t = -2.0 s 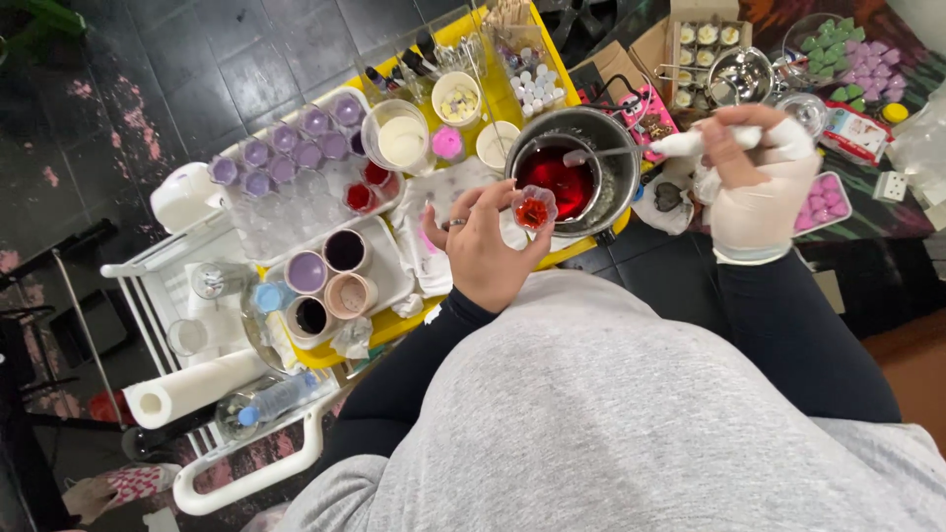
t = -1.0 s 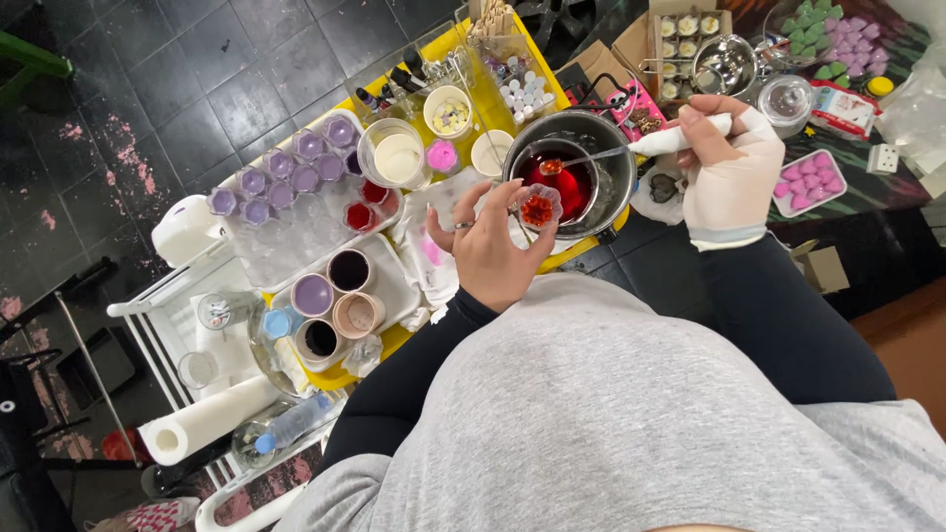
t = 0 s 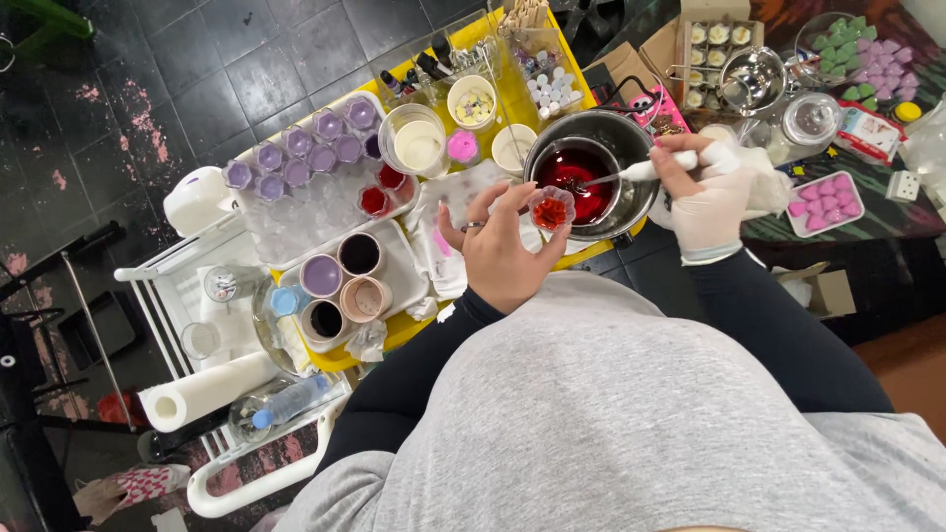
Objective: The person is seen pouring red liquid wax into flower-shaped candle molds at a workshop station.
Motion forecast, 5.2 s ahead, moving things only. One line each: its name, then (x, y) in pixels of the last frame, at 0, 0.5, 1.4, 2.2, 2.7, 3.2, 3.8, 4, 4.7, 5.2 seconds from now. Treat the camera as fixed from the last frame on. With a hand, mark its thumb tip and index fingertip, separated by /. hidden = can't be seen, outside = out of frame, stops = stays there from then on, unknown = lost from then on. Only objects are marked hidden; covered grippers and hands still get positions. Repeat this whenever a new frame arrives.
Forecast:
long metal spoon with white handle: (627, 174) (655, 155) (656, 153) (653, 149) (632, 199) (613, 229) (617, 220) (621, 209) (615, 211) (614, 216)
right hand: (658, 154)/(663, 144) (711, 127)/(718, 115) (702, 132)/(711, 125) (707, 118)/(713, 111) (675, 194)/(688, 193) (637, 247)/(638, 244) (662, 246)/(630, 252) (669, 231)/(642, 241) (662, 236)/(636, 241) (657, 250)/(628, 250)

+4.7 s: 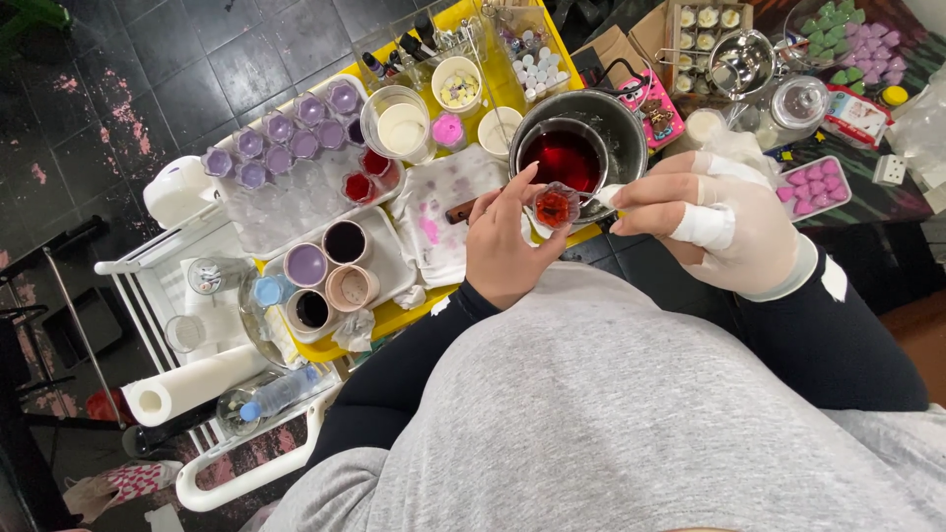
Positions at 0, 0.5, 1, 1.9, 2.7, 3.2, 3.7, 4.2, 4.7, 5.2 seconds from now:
long metal spoon with white handle: (606, 195) (605, 201) (611, 199) (619, 201) (599, 227) (613, 213) (601, 223) (601, 229) (614, 232) (619, 203)
right hand: (653, 221)/(627, 225) (648, 235)/(619, 234) (656, 225)/(627, 230) (662, 227)/(636, 232) (616, 261)/(613, 243) (636, 239)/(641, 225) (634, 250)/(627, 240) (639, 262)/(646, 258) (650, 265)/(647, 256) (638, 224)/(654, 207)

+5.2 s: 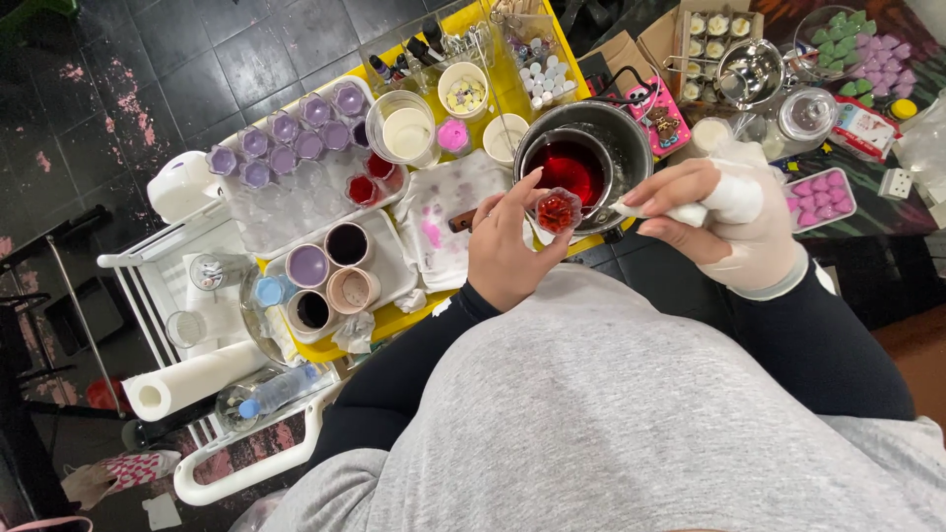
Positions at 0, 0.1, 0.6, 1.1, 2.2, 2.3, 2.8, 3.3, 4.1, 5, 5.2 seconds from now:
clear flower-shaped candle mold with red wax: (556, 211) (556, 211) (519, 205) (516, 202) (539, 189) (536, 191) (533, 192) (536, 193) (533, 191) (540, 193) (545, 193)
long metal spoon with white handle: (624, 207) (624, 206) (628, 162) (616, 159) (624, 188) (655, 164) (623, 161) (658, 142) (643, 145) (659, 141) (634, 173)
left hand: (565, 233)/(536, 171) (566, 231)/(534, 170) (533, 224)/(501, 174) (526, 222)/(511, 184) (547, 210)/(530, 169) (544, 212)/(528, 170) (542, 212)/(525, 175) (543, 214)/(531, 176) (543, 212)/(514, 157) (546, 215)/(518, 157) (553, 215)/(525, 154)
right hand: (642, 228)/(659, 211) (645, 223)/(661, 212) (659, 148)/(666, 139) (649, 127)/(653, 120) (659, 191)/(668, 189) (697, 155)/(703, 159) (648, 134)/(654, 126) (718, 103)/(719, 100) (676, 118)/(682, 109) (720, 103)/(721, 94) (680, 155)/(684, 150)

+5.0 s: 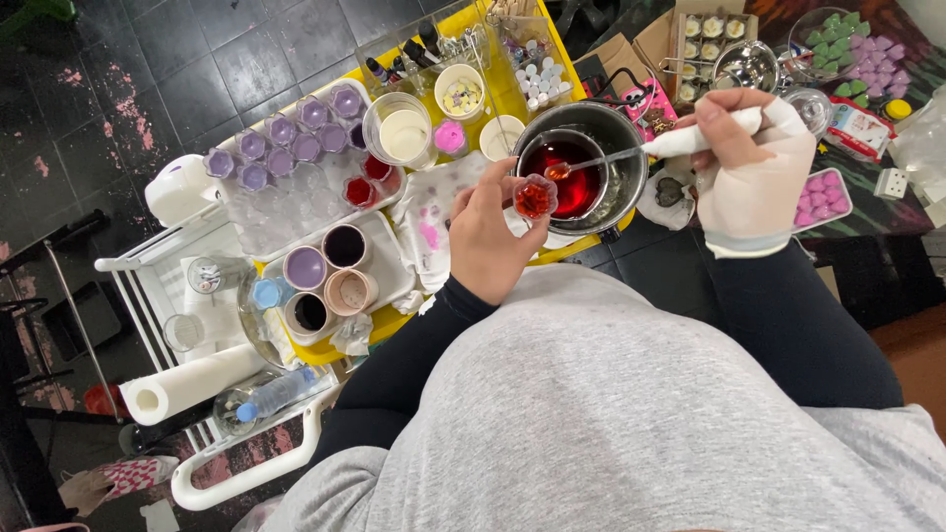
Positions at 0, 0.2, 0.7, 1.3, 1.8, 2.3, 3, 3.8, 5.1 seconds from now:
long metal spoon with white handle: (652, 146) (626, 179) (645, 154) (629, 160) (656, 158) (682, 148) (638, 157) (680, 156) (642, 178)
right hand: (712, 108)/(713, 100) (672, 161)/(676, 156) (680, 132)/(686, 125) (671, 127)/(676, 122) (718, 119)/(721, 110) (740, 123)/(747, 116) (681, 123)/(686, 117) (736, 136)/(746, 132) (699, 152)/(707, 146)

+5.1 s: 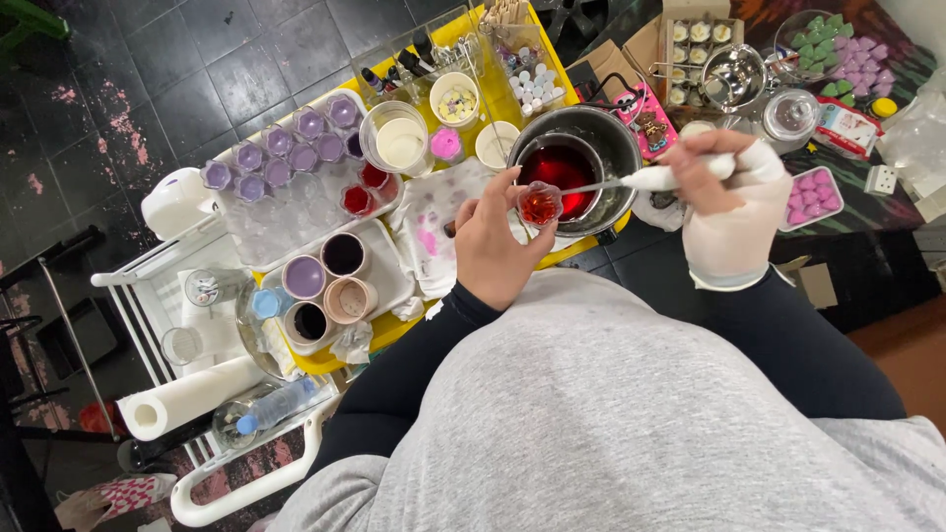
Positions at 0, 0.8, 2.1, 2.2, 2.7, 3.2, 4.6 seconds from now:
long metal spoon with white handle: (630, 180) (614, 165) (650, 161) (647, 150) (611, 163) (644, 160) (608, 169)
right hand: (684, 154)/(692, 148) (630, 148)/(636, 137) (695, 150)/(704, 146) (693, 132)/(703, 126) (649, 133)/(656, 128) (704, 125)/(712, 118) (640, 142)/(647, 135)

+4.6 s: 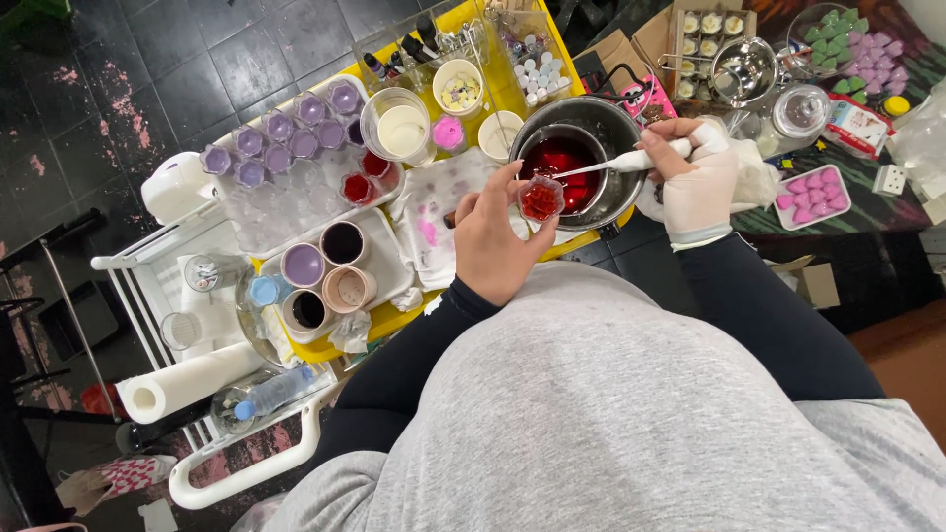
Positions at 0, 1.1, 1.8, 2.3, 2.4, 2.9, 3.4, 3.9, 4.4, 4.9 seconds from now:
long metal spoon with white handle: (615, 163) (631, 184) (650, 167) (628, 148) (623, 149) (625, 148) (655, 125) (610, 151) (635, 147) (639, 174)
right hand: (649, 136)/(656, 129) (672, 203)/(687, 201) (698, 152)/(712, 146) (690, 118)/(691, 108) (685, 121)/(686, 111) (687, 124)/(689, 113) (723, 95)/(725, 94) (635, 136)/(642, 126) (681, 114)/(688, 106) (690, 147)/(702, 143)

